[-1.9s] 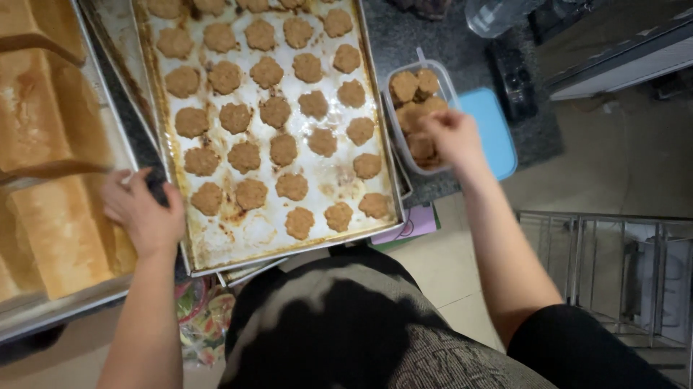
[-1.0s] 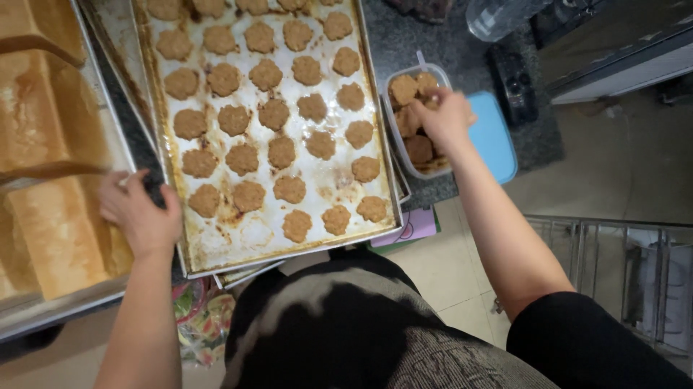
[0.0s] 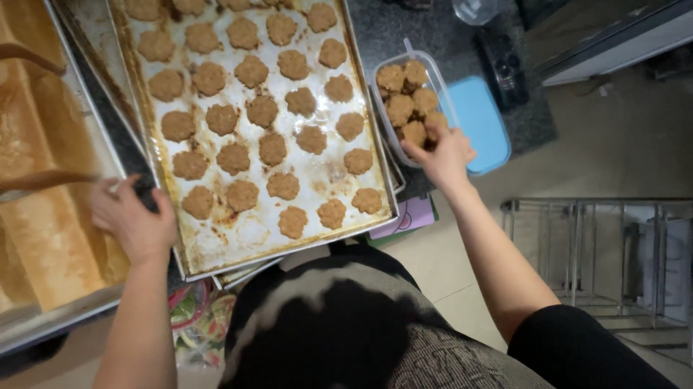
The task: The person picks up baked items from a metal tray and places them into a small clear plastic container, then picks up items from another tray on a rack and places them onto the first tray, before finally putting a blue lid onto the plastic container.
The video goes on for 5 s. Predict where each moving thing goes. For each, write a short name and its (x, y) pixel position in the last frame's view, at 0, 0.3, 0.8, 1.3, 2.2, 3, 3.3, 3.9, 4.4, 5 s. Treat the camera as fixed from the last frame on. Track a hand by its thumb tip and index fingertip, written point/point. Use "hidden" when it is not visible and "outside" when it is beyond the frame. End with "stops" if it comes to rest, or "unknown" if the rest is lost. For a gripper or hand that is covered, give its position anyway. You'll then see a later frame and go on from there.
flower-shaped cookie: (358, 161) (358, 161) (358, 161) (354, 166) (417, 84) (409, 75) stops
flower-shaped cookie: (367, 201) (367, 201) (367, 201) (367, 201) (367, 201) (367, 201) (356, 202) (371, 192) (427, 104) (426, 102)
right hand: (404, 147)/(429, 129) (409, 137)/(424, 125) (373, 159)/(378, 140) (360, 168)/(372, 153) (425, 83)/(439, 75) (368, 156)/(374, 142) (357, 206)/(371, 186) (372, 194)/(388, 194) (433, 102)/(446, 92) (431, 108)/(437, 95)

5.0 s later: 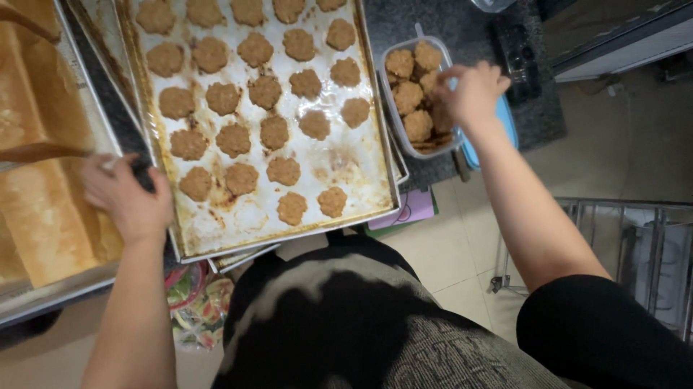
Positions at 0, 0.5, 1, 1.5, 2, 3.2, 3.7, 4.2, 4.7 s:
flower-shaped cookie: (331, 201) (331, 201) (326, 195) (382, 148) (440, 108) (442, 108) (436, 106) stops
right hand: (437, 91)/(443, 78) (379, 143)/(375, 124) (333, 205)/(336, 178) (376, 151)/(390, 151) (449, 105)/(460, 101) (440, 113)/(444, 104) (343, 146)/(344, 132) (292, 204)/(291, 183) (292, 212)/(297, 191)

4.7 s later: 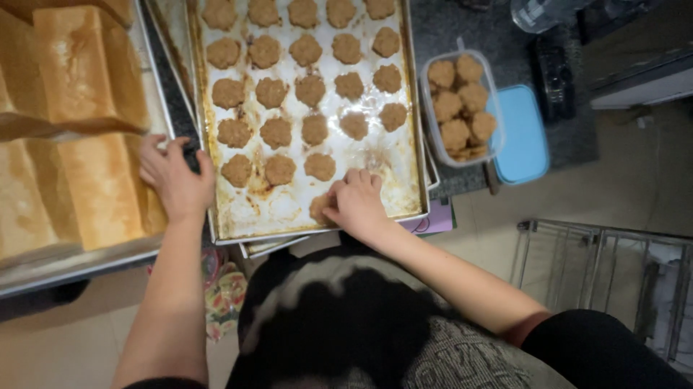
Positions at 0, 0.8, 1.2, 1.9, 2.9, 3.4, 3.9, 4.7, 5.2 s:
flower-shaped cookie: (323, 209) (444, 76) (441, 81) (439, 77) stops
right hand: (328, 211)/(336, 191) (455, 75)/(475, 76) (449, 79)/(466, 79) (437, 80)/(451, 72) (448, 118)/(458, 106) (452, 137)/(464, 120) (462, 134)/(491, 120) (468, 139)/(494, 130) (486, 134)/(511, 131)

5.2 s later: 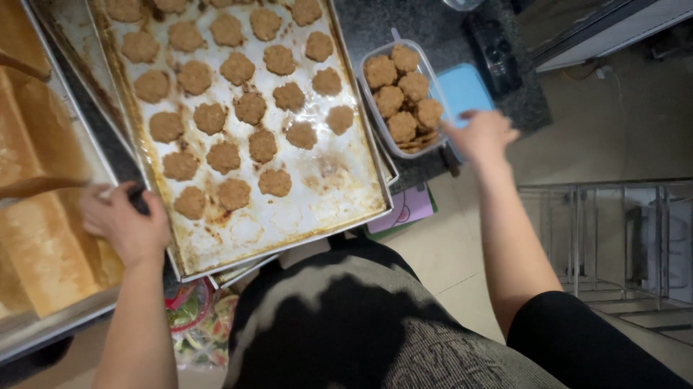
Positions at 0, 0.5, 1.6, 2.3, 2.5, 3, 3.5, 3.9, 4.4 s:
blue plastic lid: (466, 99) (466, 99) (466, 99) (466, 99) (502, 103) (532, 114) (551, 64) (485, 92) (470, 117)
left hand: (148, 199)/(137, 196) (148, 196)/(136, 194) (138, 203)/(110, 185) (136, 184)/(116, 175) (139, 182)/(125, 171) (172, 162)/(154, 148) (300, 137)/(292, 117) (398, 111)/(401, 90) (421, 93)/(427, 63)
right hand: (438, 128)/(462, 120) (456, 90)/(466, 80) (376, 1)/outside (504, 114)/(506, 112) (481, 152)/(487, 158) (487, 166)/(485, 167) (478, 128)/(482, 111) (447, 160)/(440, 142) (435, 171)/(430, 153)

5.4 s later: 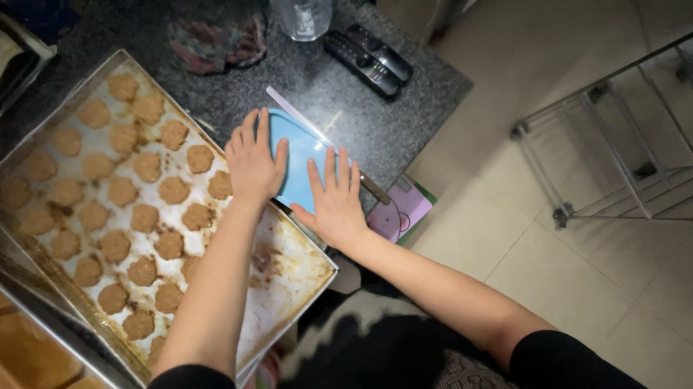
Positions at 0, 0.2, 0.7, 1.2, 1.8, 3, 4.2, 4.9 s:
blue plastic lid: (301, 162) (299, 161) (292, 162) (282, 154) (282, 154) (339, 87) (330, 108) (356, 191)
clear plastic container: (301, 170) (301, 170) (301, 170) (290, 161) (290, 161) (350, 104) (341, 114) (360, 181)
left hand: (284, 141)/(262, 110) (285, 142)/(262, 111) (287, 143)/(258, 109) (245, 105)/(240, 117) (245, 105)/(238, 118) (361, 93)/(315, 72) (335, 134)/(306, 131) (336, 202)/(322, 190)
right hand: (295, 206)/(313, 159) (294, 207)/(313, 159) (294, 209)/(308, 163) (343, 159)/(347, 162) (335, 164)/(343, 168) (396, 79)/(392, 77) (379, 87)/(384, 88) (407, 170)/(407, 162)

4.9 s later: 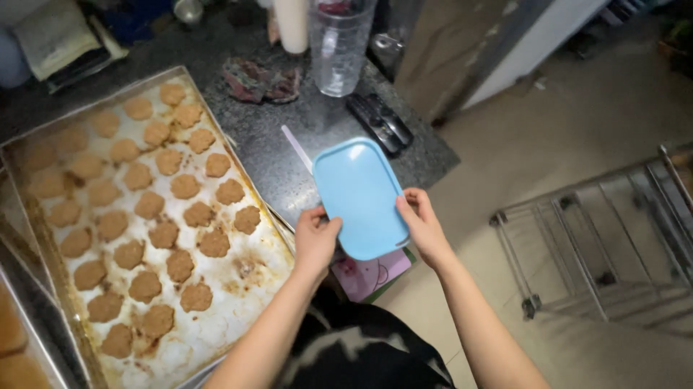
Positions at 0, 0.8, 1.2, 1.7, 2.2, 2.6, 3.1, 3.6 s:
blue plastic lid: (362, 199) (482, 226) (490, 189) (483, 189) (474, 181) (464, 163) (449, 150) (468, 143)
clear plastic container: (362, 203) (478, 236) (490, 195) (482, 193) (473, 185) (463, 167) (446, 156) (464, 149)
pair of black remote controls: (380, 122) (380, 122) (380, 122) (397, 126) (388, 126) (384, 126) (389, 120) (415, 113)
left hand: (338, 219)/(326, 209) (436, 259)/(429, 244) (413, 238)/(411, 215) (418, 134)/(438, 116) (409, 130)/(421, 122) (403, 134)/(414, 126) (402, 132)/(412, 125) (387, 143)/(408, 114)
right hand: (402, 199)/(401, 196) (513, 253)/(492, 241) (522, 203)/(511, 189) (515, 200)/(495, 201) (506, 187)/(487, 191) (494, 171)/(480, 171) (460, 176)/(463, 177) (434, 201)/(447, 192)

